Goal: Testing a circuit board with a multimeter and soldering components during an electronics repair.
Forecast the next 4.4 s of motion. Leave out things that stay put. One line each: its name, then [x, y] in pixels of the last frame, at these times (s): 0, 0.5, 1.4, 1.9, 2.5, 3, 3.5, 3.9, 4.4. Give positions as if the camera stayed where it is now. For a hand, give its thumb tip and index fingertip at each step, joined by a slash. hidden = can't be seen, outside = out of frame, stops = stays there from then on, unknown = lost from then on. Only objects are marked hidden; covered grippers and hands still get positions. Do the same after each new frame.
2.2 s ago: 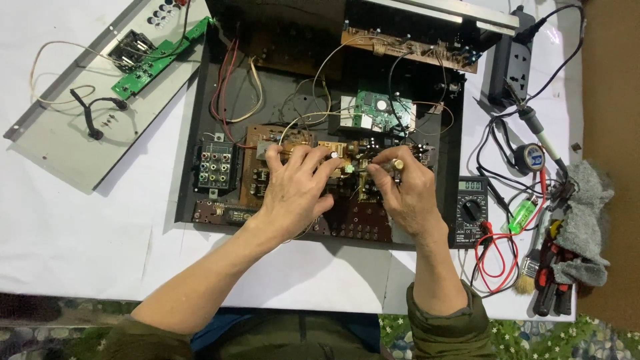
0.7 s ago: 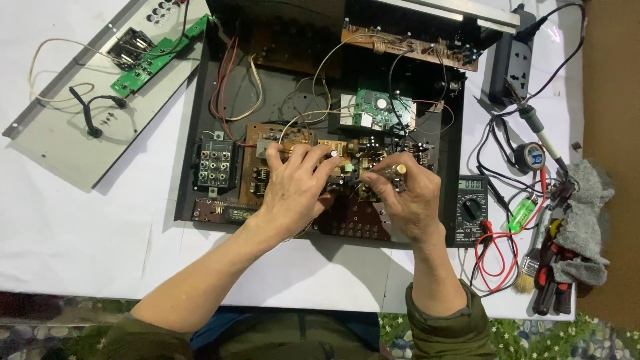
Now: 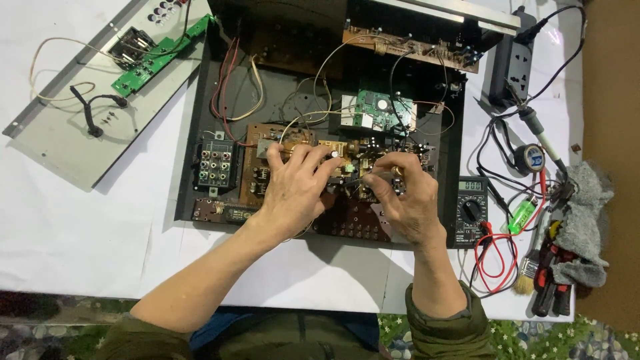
right hand: [370, 172]/[380, 164] [374, 171]/[372, 155] [369, 174]/[373, 154] [375, 173]/[376, 155] [375, 175]/[372, 157] [384, 169]/[379, 155] [382, 167]/[382, 155] [381, 168]/[380, 151] [378, 177]/[374, 152]

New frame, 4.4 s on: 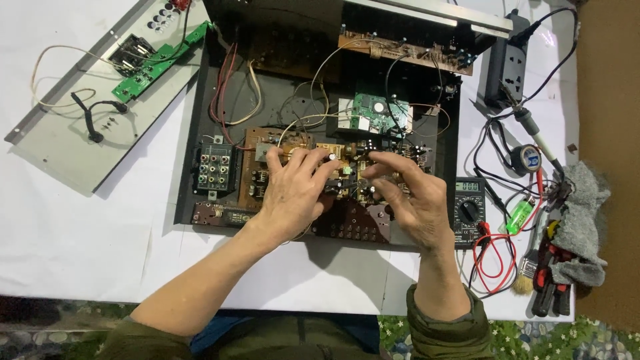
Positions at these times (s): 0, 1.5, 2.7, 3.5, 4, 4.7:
small screwdriver with brass-coloured cap: [368, 175] [363, 160] [367, 161] [333, 165] [328, 165] [311, 161]
left hand: [317, 200]/[335, 165] [325, 198]/[334, 161] [321, 199]/[330, 167] [310, 176]/[314, 171] [315, 186]/[307, 175] [319, 192]/[316, 165]
right hand: [374, 178]/[371, 153] [381, 163]/[377, 148] [376, 166]/[376, 145] [339, 153]/[333, 143] [331, 163]/[323, 153] [313, 164]/[295, 136]

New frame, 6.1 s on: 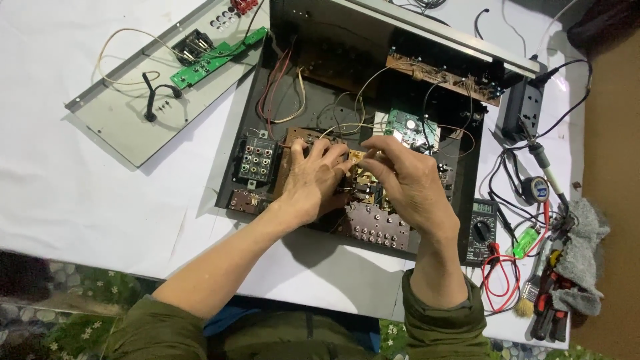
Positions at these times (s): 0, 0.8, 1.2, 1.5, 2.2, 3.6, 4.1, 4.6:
small screwdriver with brass-coloured cap: [360, 160] [360, 159] [360, 159] [363, 158] [376, 165] stops
right hand: [366, 161]/[361, 146] [363, 161]/[361, 148] [363, 159]/[361, 146] [364, 159]/[360, 148] [370, 165]/[375, 147] [369, 165]/[378, 140] stops

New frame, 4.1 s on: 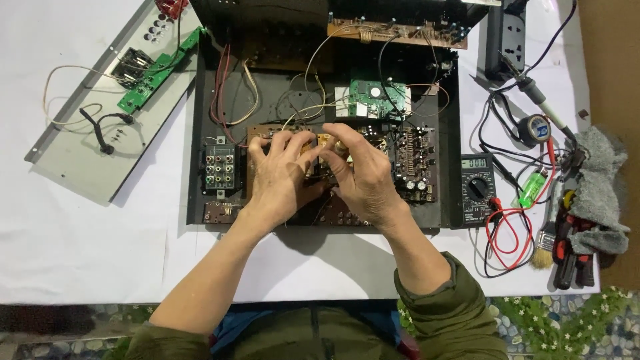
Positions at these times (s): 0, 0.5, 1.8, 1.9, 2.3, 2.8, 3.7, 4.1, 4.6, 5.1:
small screwdriver with brass-coloured cap: [334, 146] [334, 147] [333, 152] [331, 151] [331, 152] [419, 145] hidden hidden hidden hidden
left hand: [323, 186]/[318, 155] [319, 188]/[317, 154] [300, 193]/[303, 154] [298, 197]/[301, 156] [296, 195]/[297, 168] [297, 192]/[293, 168] [304, 188]/[300, 166] stops
right hand: [322, 148]/[323, 122] [322, 150]/[324, 124] [323, 151]/[325, 130] [323, 152]/[325, 131] [319, 154]/[319, 132] [395, 141]/[411, 115] [527, 168]/[535, 154] [483, 194]/[494, 183] [474, 189]/[493, 177] [475, 189]/[480, 190]

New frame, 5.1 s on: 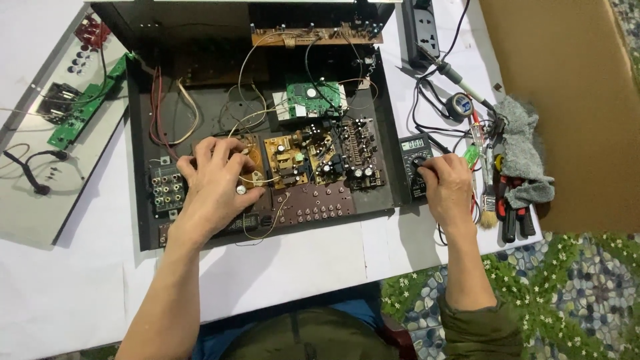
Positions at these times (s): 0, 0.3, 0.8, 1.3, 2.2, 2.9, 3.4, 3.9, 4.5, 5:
right hand: [420, 168]/[424, 168] [420, 169]/[421, 165] [415, 166]/[424, 168] [414, 163]/[424, 168] [414, 162]/[424, 169] [414, 162]/[423, 169] [415, 162]/[422, 168] [437, 160]/[439, 162] [471, 147]/[479, 149] [466, 100]/[471, 94]

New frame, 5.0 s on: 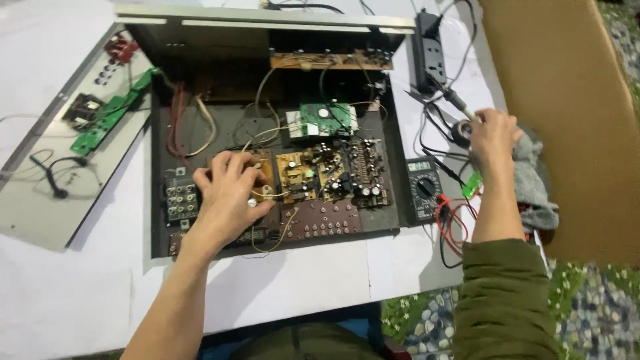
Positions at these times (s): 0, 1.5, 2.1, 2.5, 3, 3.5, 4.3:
soldering iron with grey-white handle: [455, 100] [383, 173] [374, 167] [365, 175] [343, 207] [346, 200] [334, 202]
red multimeter probe with lead: [482, 140] [482, 140] [433, 152] [455, 172] [460, 165] stops
left hand: [271, 206]/[262, 187] [341, 215]/[337, 194] [330, 210]/[327, 190] [327, 213]/[325, 194] [331, 218]/[329, 200] [321, 213]/[323, 195] [321, 212]/[322, 195]
right hand: [473, 121]/[477, 115] [468, 182]/[480, 170] [451, 165]/[453, 160] [478, 199]/[481, 197] [337, 209]/[334, 187] [322, 200]/[313, 182] [322, 200]/[312, 183]

